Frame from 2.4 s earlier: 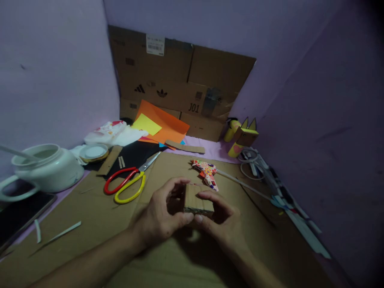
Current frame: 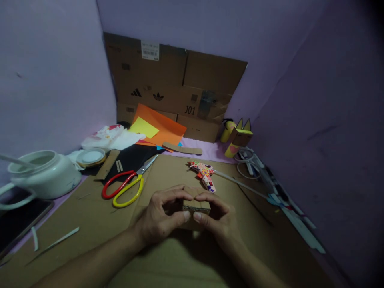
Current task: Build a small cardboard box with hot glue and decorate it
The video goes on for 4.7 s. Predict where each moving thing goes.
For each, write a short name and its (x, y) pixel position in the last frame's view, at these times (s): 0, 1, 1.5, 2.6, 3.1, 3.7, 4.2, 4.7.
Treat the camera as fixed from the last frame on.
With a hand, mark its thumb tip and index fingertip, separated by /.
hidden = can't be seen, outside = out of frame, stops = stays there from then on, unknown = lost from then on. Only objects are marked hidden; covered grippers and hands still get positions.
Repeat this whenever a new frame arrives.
left hand: (190, 215)/(196, 203) (189, 217)/(195, 203) (188, 216)/(195, 202) (186, 218)/(191, 204) (186, 218)/(193, 202) (186, 216)/(191, 203) (184, 208)/(187, 197) (185, 206)/(187, 196)
right hand: (194, 215)/(198, 201) (194, 216)/(196, 202) (197, 215)/(196, 201) (201, 217)/(195, 201) (201, 217)/(194, 200) (201, 216)/(195, 202) (200, 211)/(193, 197) (190, 233)/(193, 196)

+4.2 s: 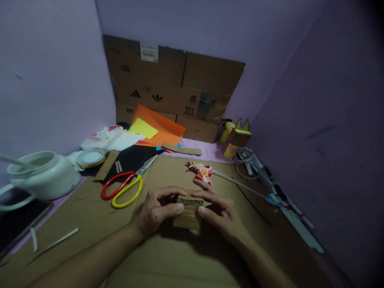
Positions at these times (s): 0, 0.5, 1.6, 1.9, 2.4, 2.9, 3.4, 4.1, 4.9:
small cardboard box: (190, 210) (190, 210) (193, 212) (193, 212) (193, 213) (193, 213) (187, 197) (187, 198) (184, 202)
left hand: (183, 208)/(186, 197) (184, 206)/(186, 196) (185, 219)/(191, 205) (187, 220)/(193, 208) (187, 222)/(193, 208) (186, 220)/(192, 208) (180, 204)/(183, 193) (181, 205)/(183, 194) (176, 198)/(179, 188)
right hand: (199, 211)/(192, 197) (189, 232)/(192, 196) (194, 220)/(198, 207) (194, 221)/(198, 208) (195, 221)/(198, 209) (194, 221)/(198, 208) (206, 199)/(212, 174) (200, 205)/(201, 191) (201, 242)/(198, 181)

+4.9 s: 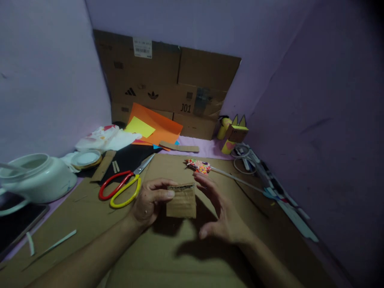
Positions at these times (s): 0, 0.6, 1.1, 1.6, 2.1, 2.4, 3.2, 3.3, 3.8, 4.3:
small cardboard box: (182, 200) (188, 210) (189, 212) (188, 207) (184, 203) (175, 197) (169, 193) stops
colorful patterned hot glue gun: (200, 168) (200, 168) (200, 168) (200, 168) (200, 168) (191, 166) (205, 197) (203, 197) (205, 195) (202, 200)
left hand: (174, 196)/(176, 186) (180, 204)/(183, 193) (182, 207)/(184, 194) (181, 208)/(184, 194) (176, 199)/(178, 189) (170, 194)/(172, 185) (167, 189)/(169, 180) stops
right hand: (200, 238)/(196, 178) (191, 240)/(191, 194) (192, 236)/(193, 198) (192, 247)/(190, 182) (204, 176)/(209, 182) (192, 174)/(196, 176) (206, 212)/(202, 208) (206, 213)/(203, 212) (208, 210)/(205, 215) (208, 215)/(203, 213)

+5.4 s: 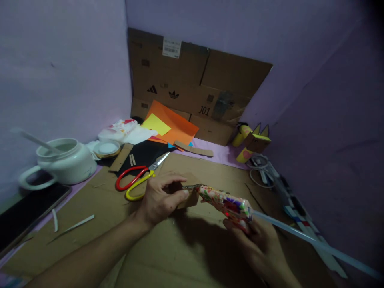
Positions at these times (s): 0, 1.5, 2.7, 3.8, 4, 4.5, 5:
colorful patterned hot glue gun: (226, 205) (230, 177) (214, 174) stops
left hand: (187, 191)/(188, 183) (184, 180)/(186, 175) (193, 198)/(191, 186) (190, 195)/(188, 184) (191, 196)/(189, 185) stops
right hand: (226, 221)/(223, 226) (227, 190)/(220, 188) (209, 186)/(208, 177) stops

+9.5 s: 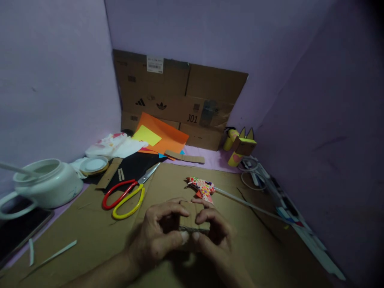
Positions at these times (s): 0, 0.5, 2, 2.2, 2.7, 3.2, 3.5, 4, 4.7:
left hand: (187, 239)/(190, 218) (180, 225)/(177, 212) (185, 233)/(189, 213) (186, 231)/(189, 212) (185, 235)/(189, 214) (184, 236)/(188, 215) (185, 237)/(189, 216) (183, 233)/(187, 214) (185, 229)/(189, 213)
right hand: (194, 235)/(197, 228) (196, 236)/(199, 225) (195, 231)/(195, 217) (197, 231)/(196, 219) (198, 233)/(197, 222) (197, 234)/(197, 222) (197, 235)/(197, 224) (198, 236)/(199, 223) (196, 236)/(199, 221)

